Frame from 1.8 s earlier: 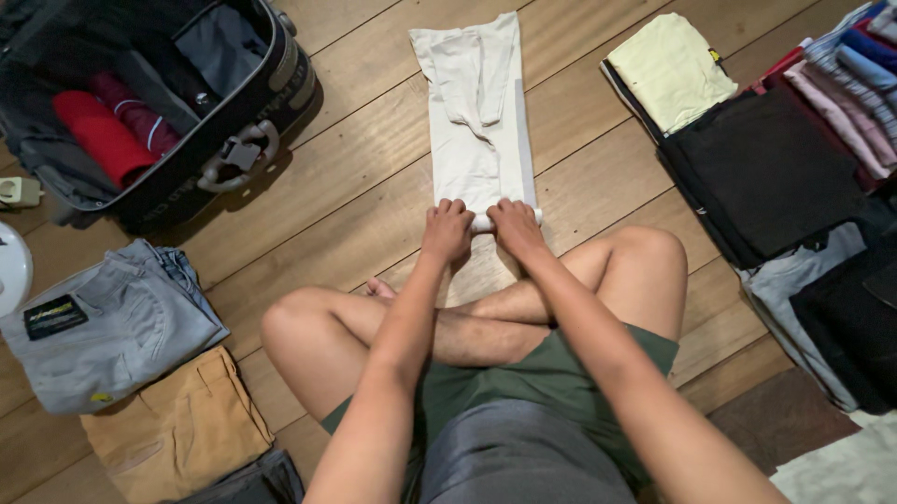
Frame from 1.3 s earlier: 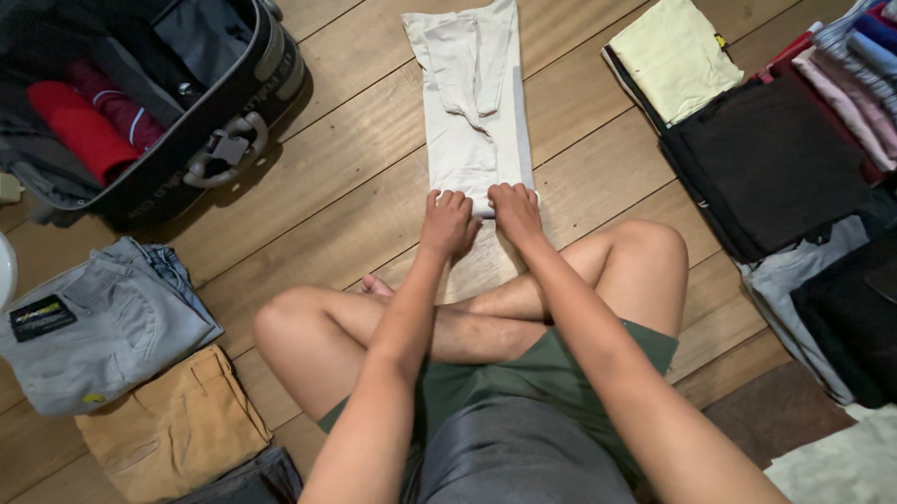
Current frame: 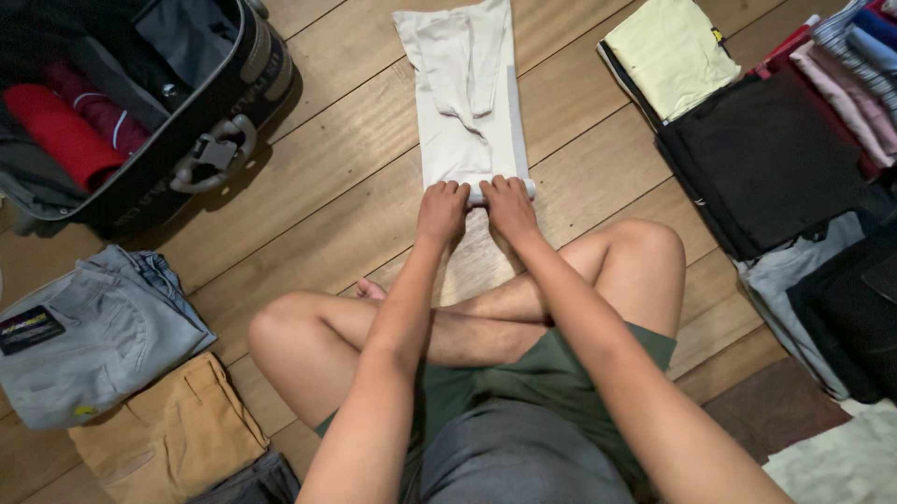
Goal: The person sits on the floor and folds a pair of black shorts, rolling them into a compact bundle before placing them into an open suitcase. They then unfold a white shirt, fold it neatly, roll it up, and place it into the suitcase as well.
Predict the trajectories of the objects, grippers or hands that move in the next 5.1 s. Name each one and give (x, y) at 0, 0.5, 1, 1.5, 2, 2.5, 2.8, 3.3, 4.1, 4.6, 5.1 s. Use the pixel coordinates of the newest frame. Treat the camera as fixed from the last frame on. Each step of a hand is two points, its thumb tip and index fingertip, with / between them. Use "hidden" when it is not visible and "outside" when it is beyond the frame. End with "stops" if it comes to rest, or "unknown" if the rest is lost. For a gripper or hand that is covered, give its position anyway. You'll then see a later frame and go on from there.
white shirt: (467, 106) (471, 122) (468, 116) (468, 115) (467, 129) (467, 131) (466, 131) (471, 126) (465, 118) (461, 125) (467, 151)
left hand: (470, 206)/(465, 195) (472, 215)/(468, 201) (473, 212)/(469, 193) (469, 196)/(465, 192) (468, 203)/(464, 201) (456, 199)/(442, 199) (452, 198)/(437, 195) (473, 204)/(465, 190) (464, 173)/(452, 170) (460, 203)/(452, 182) (453, 200)/(448, 195)
right hand: (493, 200)/(482, 185) (490, 216)/(489, 201) (489, 198)/(491, 190) (495, 198)/(487, 186) (496, 211)/(486, 199) (490, 209)/(483, 191) (490, 203)/(486, 194) (493, 194)/(491, 186) (482, 188)/(489, 170) (481, 186)/(483, 173) (481, 219)/(471, 201)

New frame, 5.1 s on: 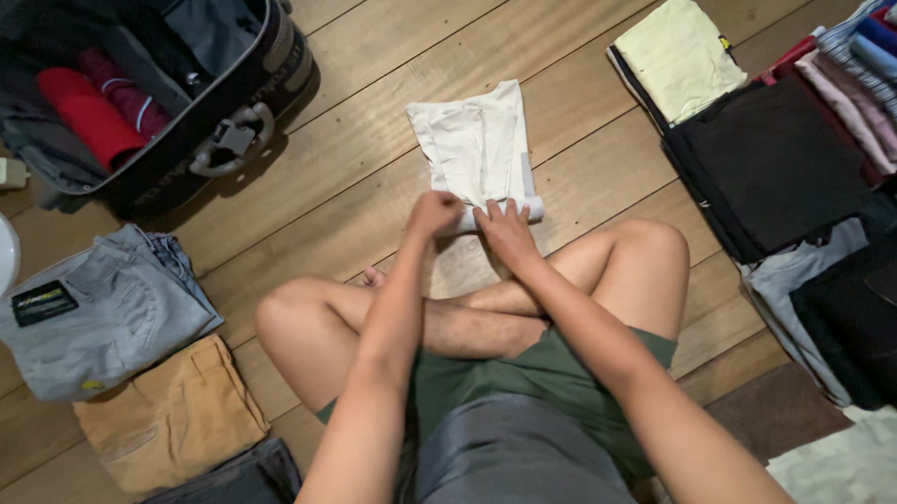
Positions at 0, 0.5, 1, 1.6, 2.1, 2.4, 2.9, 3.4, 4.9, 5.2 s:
white shirt: (476, 160) (480, 167) (479, 165) (481, 163) (474, 162) (472, 159) (471, 161) (474, 160) (478, 181) (478, 177)
left hand: (460, 207)/(456, 202) (424, 154)/(421, 158) (435, 145)/(426, 123) (448, 145)/(428, 113) (477, 228)/(470, 211) (474, 226)/(473, 206) (479, 221)/(469, 207) (475, 203)/(466, 195) (475, 212)/(470, 196) (473, 201)/(467, 198)
right hand: (488, 225)/(479, 208) (487, 225)/(478, 211) (486, 223)/(475, 207) (486, 222)/(476, 211) (488, 215)/(480, 205) (483, 219)/(479, 206) (481, 212)/(485, 202) (483, 196)/(485, 195) (489, 215)/(493, 203) (491, 208)/(489, 198)

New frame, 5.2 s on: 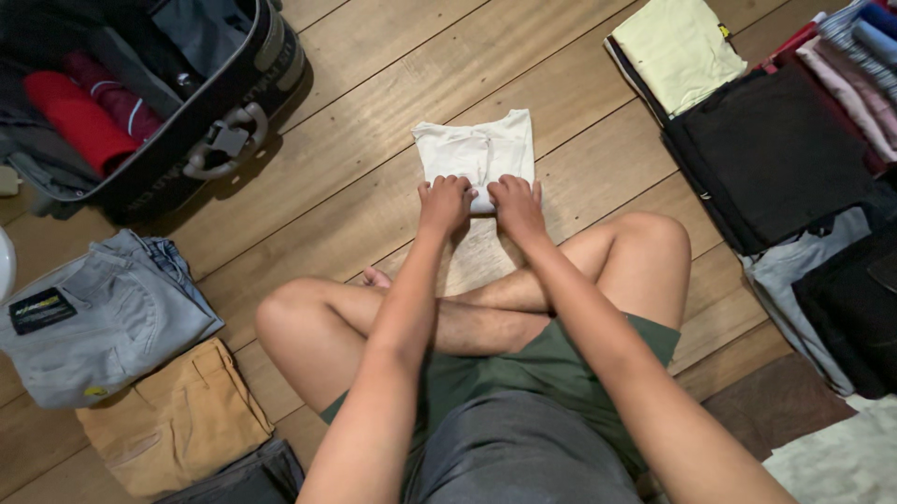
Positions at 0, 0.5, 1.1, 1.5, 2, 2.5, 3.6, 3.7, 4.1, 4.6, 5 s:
white shirt: (478, 167) (477, 159) (478, 159) (477, 170) (476, 164) (479, 162) (461, 176) (457, 174) (421, 181) (349, 180) (240, 108)
left hand: (473, 191)/(467, 188) (474, 182)/(463, 174) (472, 189)/(467, 161) (475, 189)/(464, 178) (472, 173)/(468, 164) (473, 158)/(465, 156) (465, 172)/(466, 182) (463, 173)/(460, 185) (427, 184)/(424, 196) (346, 181)/(351, 185) (232, 127)/(225, 129)
right hand: (492, 197)/(489, 187) (494, 196)/(492, 172) (499, 192)/(499, 162) (499, 194)/(500, 171) (490, 181)/(488, 163) (486, 169)/(489, 152) (472, 183)/(468, 192) (470, 184)/(462, 187) (432, 201)/(418, 179) (373, 167)/(351, 180) (265, 116)/(253, 95)

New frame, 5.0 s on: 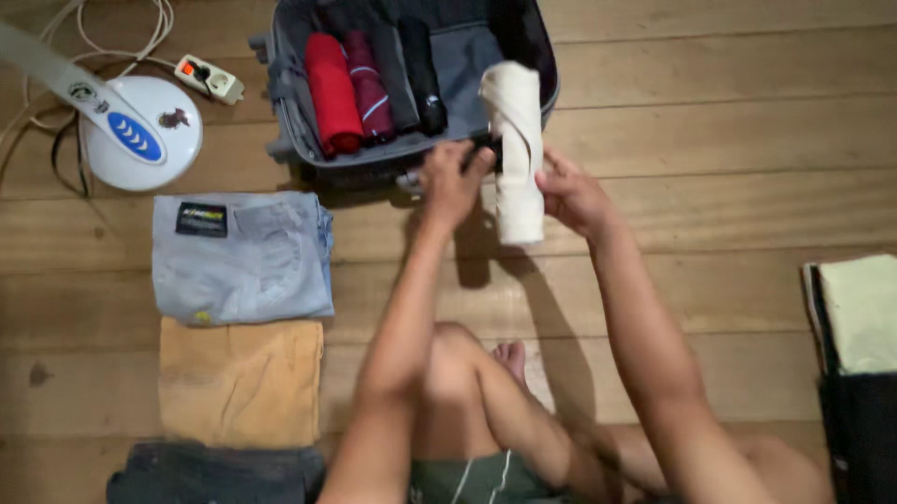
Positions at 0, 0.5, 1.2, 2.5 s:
white shirt: (516, 153) (458, 32) (445, 72) (439, 43)
left hand: (489, 158)/(470, 149) (437, 115)/(426, 132) (430, 115)/(422, 132) (439, 106)/(421, 126)
right hand: (538, 174)/(525, 143) (465, 46)/(468, 27) (450, 81)/(444, 68) (477, 94)/(478, 70)

